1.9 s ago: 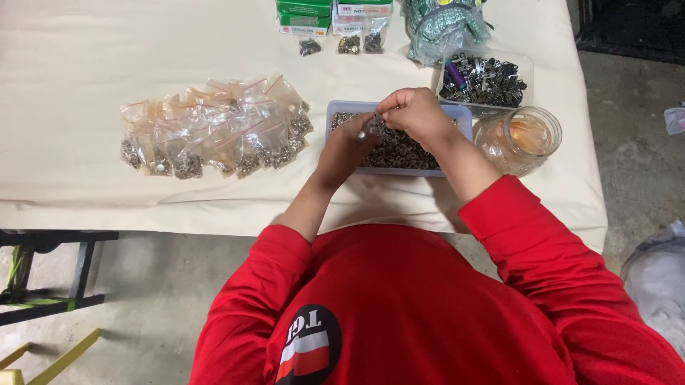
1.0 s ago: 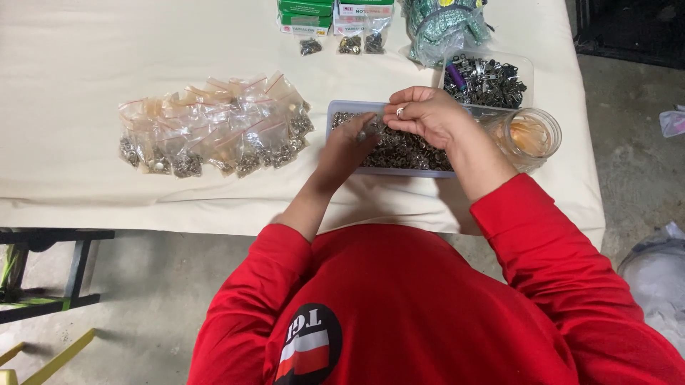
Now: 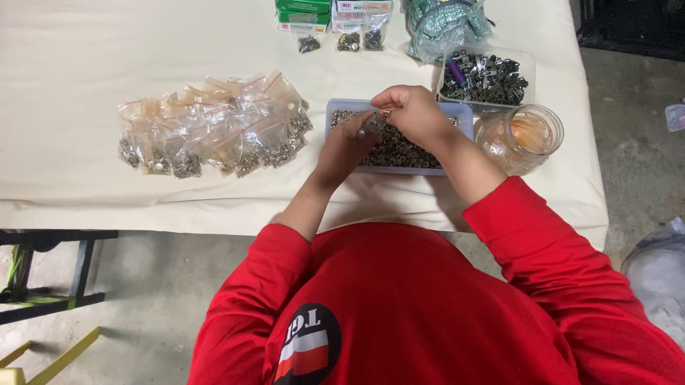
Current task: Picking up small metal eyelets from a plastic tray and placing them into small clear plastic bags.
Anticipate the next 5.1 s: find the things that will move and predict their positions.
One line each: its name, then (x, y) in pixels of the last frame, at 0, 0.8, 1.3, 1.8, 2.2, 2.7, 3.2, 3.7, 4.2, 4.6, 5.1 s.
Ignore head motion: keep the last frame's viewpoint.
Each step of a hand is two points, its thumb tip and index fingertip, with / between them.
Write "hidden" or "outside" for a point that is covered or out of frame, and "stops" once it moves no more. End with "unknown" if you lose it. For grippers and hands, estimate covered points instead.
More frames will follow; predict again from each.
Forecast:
small clear zip bag: (371, 126) (377, 119) (381, 122) (374, 149) (275, 124) (276, 126) (277, 132) (268, 140) stops
amber-tinted small zip bag: hidden hidden hidden hidden hidden hidden hidden (525, 112) (395, 193) (411, 200) (412, 183)
left hand: (382, 132)/(381, 110) (381, 126)/(373, 97) (396, 151)/(399, 135) (386, 148)/(383, 149) (283, 126)/(288, 128) (289, 137)/(277, 115) (290, 141)/(285, 114) (414, 196)/(421, 179) (399, 179)/(410, 162) (401, 192)/(402, 151) (411, 195)/(408, 189)
right hand: (390, 117)/(374, 103) (389, 113)/(387, 113) (389, 109)/(386, 100) (393, 132)/(393, 132) (439, 148)/(435, 137) (557, 122)/(556, 119) (538, 124)/(535, 133) (564, 124)/(566, 125) (416, 226)/(420, 220) (432, 199)/(438, 196) (435, 184)/(431, 171)

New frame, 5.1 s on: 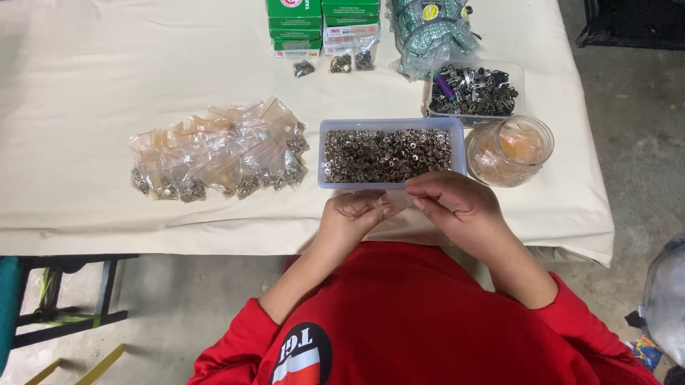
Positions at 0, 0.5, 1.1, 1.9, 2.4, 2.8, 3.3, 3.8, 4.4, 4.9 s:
amber-tinted small zip bag: (394, 200) (387, 214) (380, 229) (363, 228) (301, 205) (302, 200) (335, 141) (356, 142) (361, 146) (364, 147)
left hand: (395, 211)/(393, 205) (398, 213)/(405, 205) (385, 245)/(389, 239) (370, 245)/(382, 220) (305, 214)/(307, 178) (306, 206)/(304, 172) (347, 153)/(336, 122) (367, 155)/(356, 128) (369, 158)/(362, 130) (371, 160)/(364, 131)
right hand: (414, 201)/(409, 189) (399, 215)/(389, 208) (384, 243)/(392, 253) (387, 227)/(375, 228) (343, 176)/(342, 175) (332, 162)/(332, 154) (380, 155)/(377, 153) (392, 159)/(381, 149) (406, 140)/(401, 129) (386, 136)/(381, 125)

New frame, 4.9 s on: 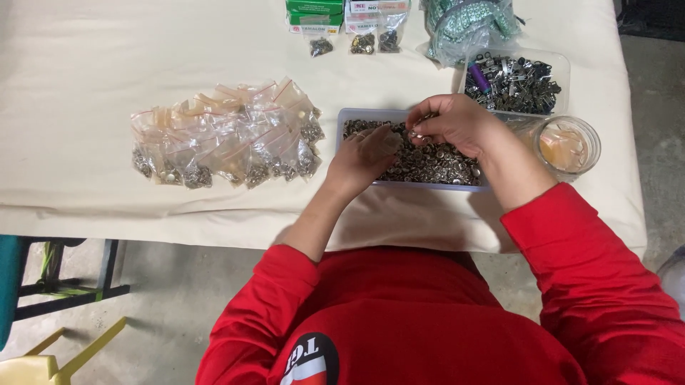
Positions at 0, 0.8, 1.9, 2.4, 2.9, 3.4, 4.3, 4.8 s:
handful of metal eyelets: (416, 136) (407, 138) (412, 128) (409, 131) (405, 146) (417, 130) (405, 134) (413, 130)
right hand: (415, 132)/(410, 119) (408, 142)/(399, 130) (412, 127)/(406, 115) (408, 138)/(396, 127) (404, 150)/(397, 141) (420, 134)/(410, 120) (412, 135)/(399, 124) (421, 134)/(403, 119)

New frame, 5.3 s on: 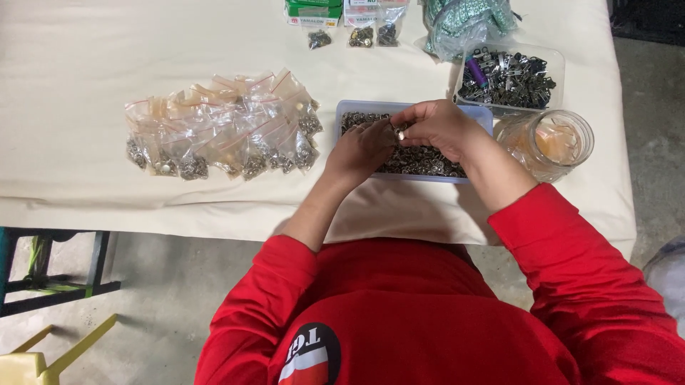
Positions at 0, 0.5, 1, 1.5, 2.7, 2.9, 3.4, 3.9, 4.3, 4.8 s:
handful of metal eyelets: hidden hidden hidden hidden hidden hidden (427, 139) (423, 132) (401, 125) (417, 123)
right hand: (404, 135)/(395, 121) (407, 130)/(398, 118) (409, 132)/(396, 120) (404, 131)/(388, 123) (421, 167)/(415, 148) (418, 163)/(415, 148) (431, 133)/(424, 123) (427, 128)/(421, 116) (407, 125)/(399, 113) (414, 122)/(409, 111)

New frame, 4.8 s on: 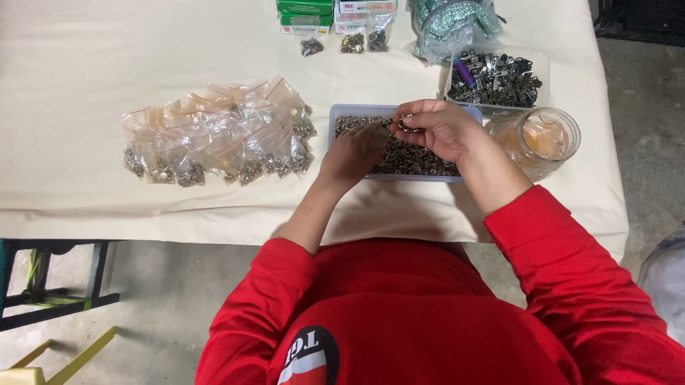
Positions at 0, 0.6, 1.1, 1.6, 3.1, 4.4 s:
handful of metal eyelets: (407, 124) (394, 133) (398, 130) (409, 128) (394, 132) (388, 133)
right hand: (404, 123)/(399, 112) (398, 133)/(390, 122) (404, 129)/(395, 118) (411, 125)/(401, 114) (399, 126)/(392, 116) (391, 131)/(383, 123)

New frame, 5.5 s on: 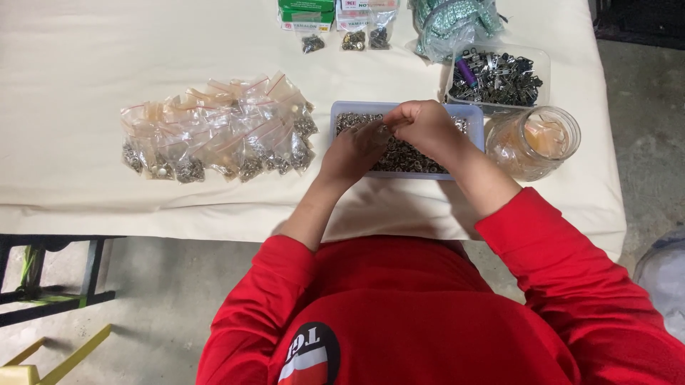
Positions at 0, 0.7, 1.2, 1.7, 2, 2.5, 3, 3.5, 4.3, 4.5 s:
amber-tinted small zip bag: (375, 135) (374, 134) (375, 134) (376, 134) (374, 133) (374, 133) (373, 134) (371, 136) (387, 125) (388, 123)
handful of metal eyelets: hidden hidden hidden (405, 125) (390, 121) (392, 126) (388, 128) hidden hidden hidden
left hand: (387, 144)/(384, 117) (384, 143)/(384, 117) (382, 143)/(380, 117) (385, 143)/(381, 118) (388, 144)/(384, 117) (384, 142)/(381, 116) (384, 141)/(383, 115) (382, 143)/(382, 119) (401, 145)/(400, 135) (396, 152)/(405, 145)
right hand: (398, 131)/(385, 121) (399, 120)/(380, 105) (401, 142)/(399, 135) (405, 126)/(405, 119) (391, 123)/(388, 116) (397, 128)/(393, 122) (395, 133)/(388, 120) (393, 127)/(380, 124) (392, 110)/(382, 108) (390, 109)/(392, 79)

